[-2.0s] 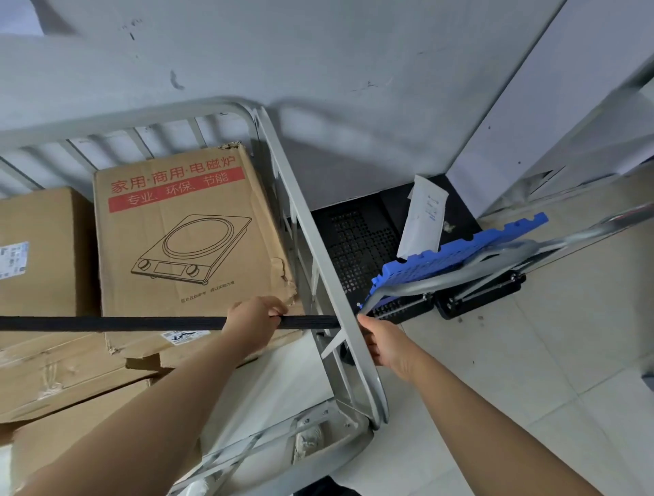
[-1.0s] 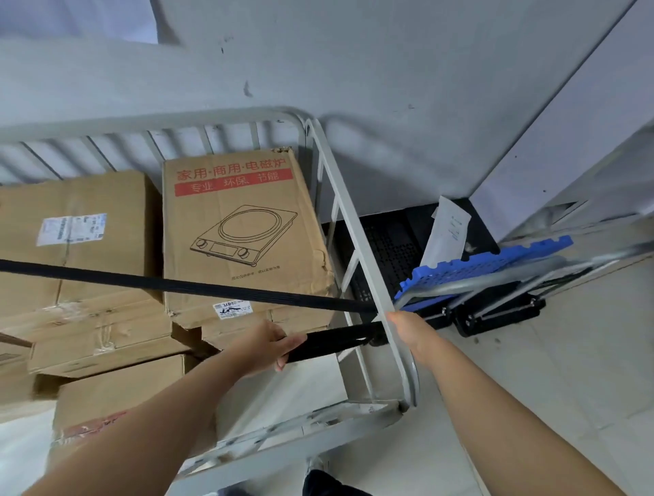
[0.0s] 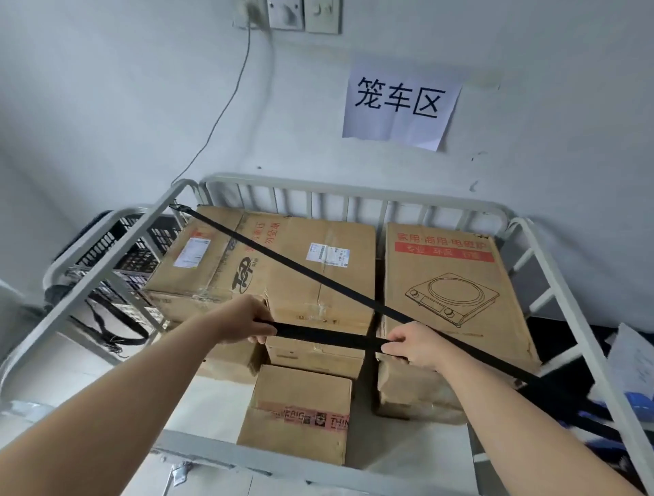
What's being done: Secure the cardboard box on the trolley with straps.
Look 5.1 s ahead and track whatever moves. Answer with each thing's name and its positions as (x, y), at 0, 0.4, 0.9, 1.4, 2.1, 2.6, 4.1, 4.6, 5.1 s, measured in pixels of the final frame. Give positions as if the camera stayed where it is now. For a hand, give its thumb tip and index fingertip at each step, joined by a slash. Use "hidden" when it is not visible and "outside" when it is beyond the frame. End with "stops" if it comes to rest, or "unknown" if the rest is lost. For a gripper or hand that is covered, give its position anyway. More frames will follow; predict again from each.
black elastic strap with hooks: (378, 307) (354, 295) (249, 258) (212, 249) (202, 244) (271, 270) stops
black elastic strap with hooks: (94, 317) (94, 317) (94, 317) (94, 317) (94, 317) (94, 317) (89, 298) (110, 226) (200, 216)
left hand: (276, 333)/(272, 337) (240, 346)/(225, 356) (164, 368)/(163, 376) (100, 385)/(107, 385) (87, 380)/(105, 364) (81, 353)/(83, 334) (51, 282)/(50, 278) (49, 197)/(50, 187) (107, 237)/(117, 225)
right hand: (380, 346)/(387, 357) (306, 347)/(316, 354) (190, 364)/(197, 369) (142, 387)/(143, 394) (134, 419)/(138, 422) (178, 338)/(187, 333) (113, 249)/(127, 238) (66, 214)/(71, 202) (195, 198)/(186, 192)

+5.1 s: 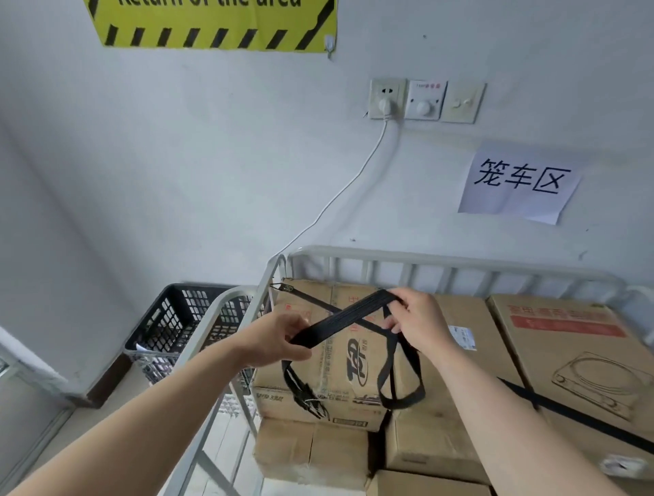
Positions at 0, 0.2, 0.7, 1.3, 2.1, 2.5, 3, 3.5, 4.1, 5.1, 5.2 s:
black elastic strap with hooks: (358, 311) (382, 318) (384, 330) (364, 339) (439, 360) (468, 360) (467, 358) (451, 363) (412, 362) (404, 356) (399, 353)
left hand: (309, 356)/(312, 339) (305, 367)/(310, 352) (280, 368)/(261, 376) (264, 386)/(253, 387) (382, 353)/(388, 353) (390, 365)/(398, 370) (387, 368)/(404, 371) (338, 379)/(343, 415) (301, 425)/(307, 424) (280, 411)/(282, 413) (280, 405)/(275, 406)
right hand: (393, 302)/(379, 294) (421, 310)/(410, 297) (422, 313)/(419, 300) (395, 325)/(387, 315) (451, 339)/(443, 338) (483, 339)/(474, 337) (484, 343)/(474, 339) (473, 341)/(455, 333) (430, 341)/(416, 336) (417, 345)/(406, 337) (412, 342)/(401, 334)

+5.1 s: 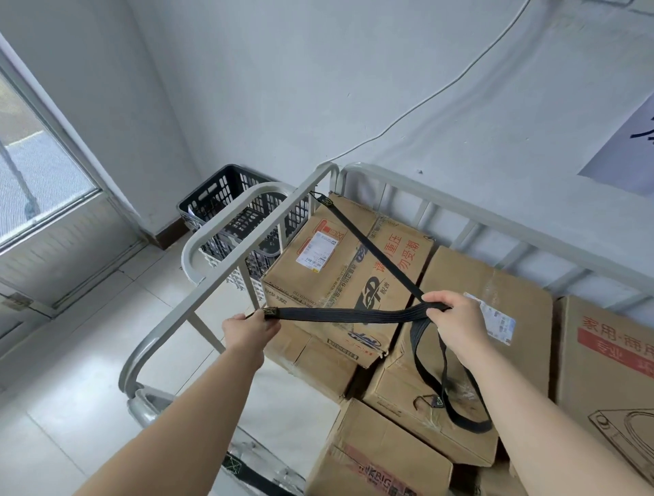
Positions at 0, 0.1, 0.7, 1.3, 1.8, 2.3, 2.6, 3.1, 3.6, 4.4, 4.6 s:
black elastic strap with hooks: (409, 315) (406, 309) (375, 286) (405, 325) (597, 425) outside outside outside outside outside outside
left hand: (261, 311)/(261, 312) (266, 306)/(261, 304) (252, 273)/(254, 270) (357, 263)/(369, 264) (563, 352)/(586, 358) outside outside outside outside outside outside
right hand: (430, 310)/(420, 296) (426, 304)/(416, 291) (387, 287)/(382, 275) (473, 350)/(476, 330) outside outside outside outside outside outside outside

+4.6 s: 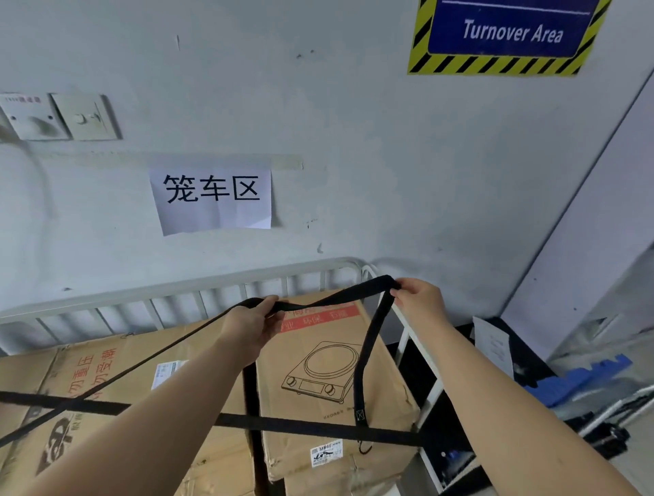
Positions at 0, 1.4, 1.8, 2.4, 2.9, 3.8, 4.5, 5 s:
black elastic strap with hooks: (312, 305) (369, 288) (369, 283) (368, 287) (375, 294) (364, 293) (290, 352) (166, 391)
left hand: (277, 298)/(282, 305) (367, 285)/(372, 287) (367, 283)/(373, 283) (362, 285)/(368, 289) (384, 307)/(387, 305) (367, 322)/(368, 324) (252, 380)/(251, 394) (133, 406)/(120, 420)
right hand: (394, 292)/(389, 283) (389, 287)/(379, 290) (384, 278)/(373, 280) (404, 285)/(398, 289) (409, 307)/(405, 314) (411, 316)/(410, 317) (328, 328)/(319, 323) (196, 375)/(197, 375)

